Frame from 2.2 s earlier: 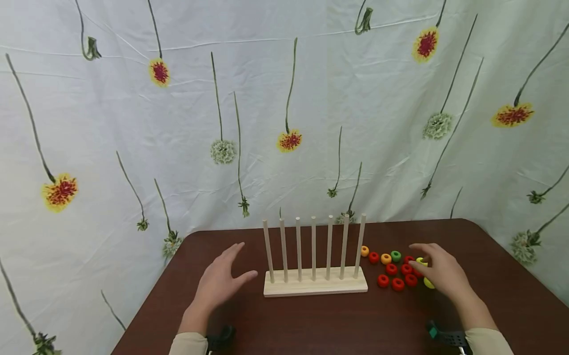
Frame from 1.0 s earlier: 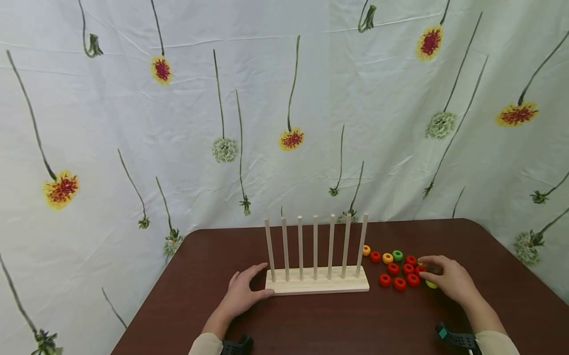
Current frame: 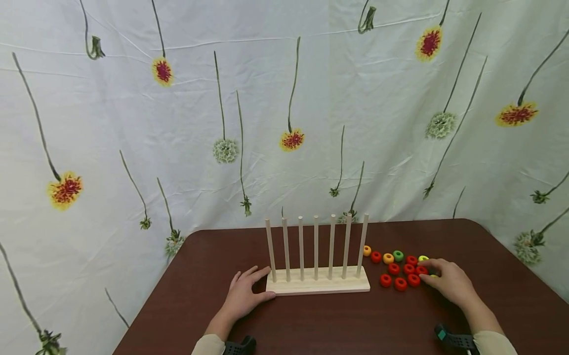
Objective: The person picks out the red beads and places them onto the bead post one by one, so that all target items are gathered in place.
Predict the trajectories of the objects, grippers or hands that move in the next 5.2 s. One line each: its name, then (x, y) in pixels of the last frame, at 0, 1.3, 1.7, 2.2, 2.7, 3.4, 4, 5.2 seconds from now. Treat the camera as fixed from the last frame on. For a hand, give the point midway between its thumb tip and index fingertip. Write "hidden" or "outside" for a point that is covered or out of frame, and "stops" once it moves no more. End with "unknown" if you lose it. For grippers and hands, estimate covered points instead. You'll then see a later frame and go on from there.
red bead: (421, 270) (412, 254) (408, 247) (402, 246) (394, 246) (381, 246) (376, 234) (371, 211)
right hand: (406, 270) (398, 255) (393, 249) (387, 247) (379, 247) (366, 248) (360, 235) (356, 210)

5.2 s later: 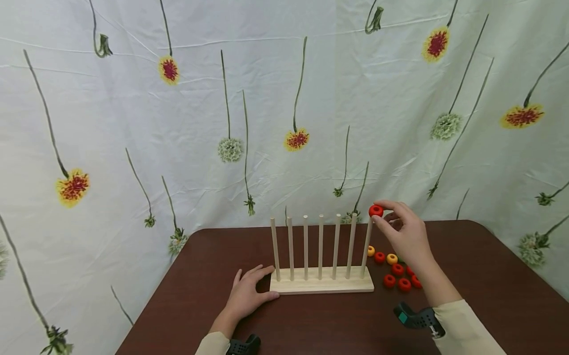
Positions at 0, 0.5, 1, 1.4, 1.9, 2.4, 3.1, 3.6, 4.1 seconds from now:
red bead: (376, 211) (373, 211) (372, 217) (370, 223) (368, 231) (368, 238) (368, 246) (366, 252) (363, 262)
right hand: (361, 210) (358, 210) (357, 216) (357, 222) (355, 231) (355, 238) (354, 245) (353, 251) (352, 263)

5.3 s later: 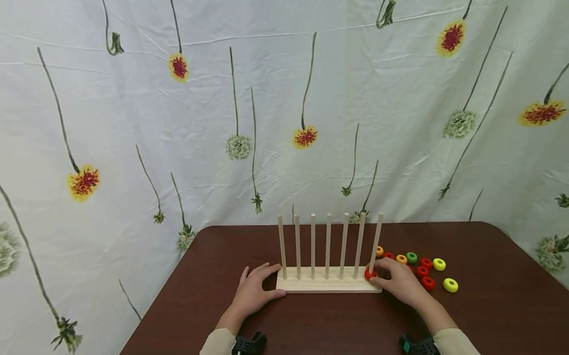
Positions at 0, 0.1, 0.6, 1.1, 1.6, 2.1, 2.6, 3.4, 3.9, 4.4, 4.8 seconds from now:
red bead: (426, 263) (426, 263) (426, 263) (426, 263) (426, 263) (426, 263) (426, 263) (425, 263) (423, 258) (420, 248) (417, 241)
right hand: (356, 274) (356, 274) (358, 271) (370, 262) (400, 254) (414, 257) (416, 260) (414, 262) (411, 259) (407, 247) (404, 240)

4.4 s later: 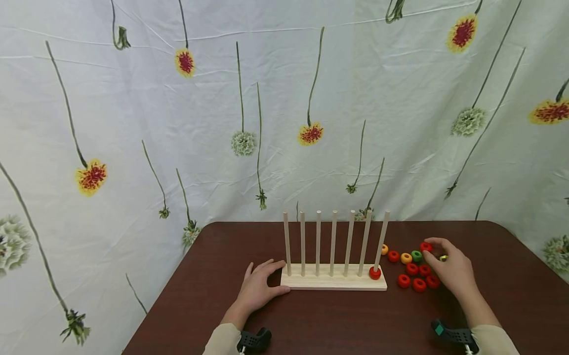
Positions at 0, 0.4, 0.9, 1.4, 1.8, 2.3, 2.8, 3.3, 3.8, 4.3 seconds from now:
red bead: (426, 247) (423, 239) (419, 231) (415, 223) (408, 219) (399, 219) (392, 213) (388, 211) (388, 210) (386, 215)
right hand: (412, 246) (409, 238) (404, 228) (400, 220) (395, 217) (387, 218) (379, 212) (377, 209) (376, 208) (374, 214)

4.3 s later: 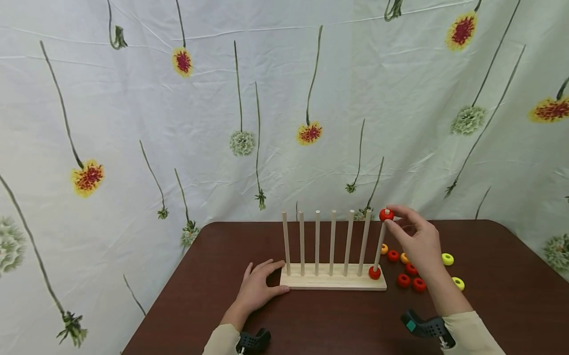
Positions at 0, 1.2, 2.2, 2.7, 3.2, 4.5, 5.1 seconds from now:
red bead: (386, 215) (383, 231) (379, 248) (377, 259) (376, 264) stops
right hand: (374, 214) (371, 229) (367, 249) (365, 260) (362, 264) (359, 268) (375, 251)

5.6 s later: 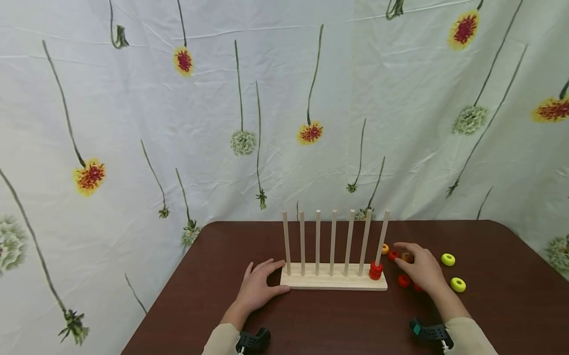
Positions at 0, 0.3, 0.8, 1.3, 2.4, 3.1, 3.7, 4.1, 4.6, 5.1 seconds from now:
red bead: (393, 255) (393, 255) (391, 258) (391, 261) (390, 254) (391, 239) (392, 228) (397, 218) stops
right hand: (383, 252) (383, 254) (380, 259) (379, 262) (377, 254) (376, 236) (377, 227) (384, 216) stops

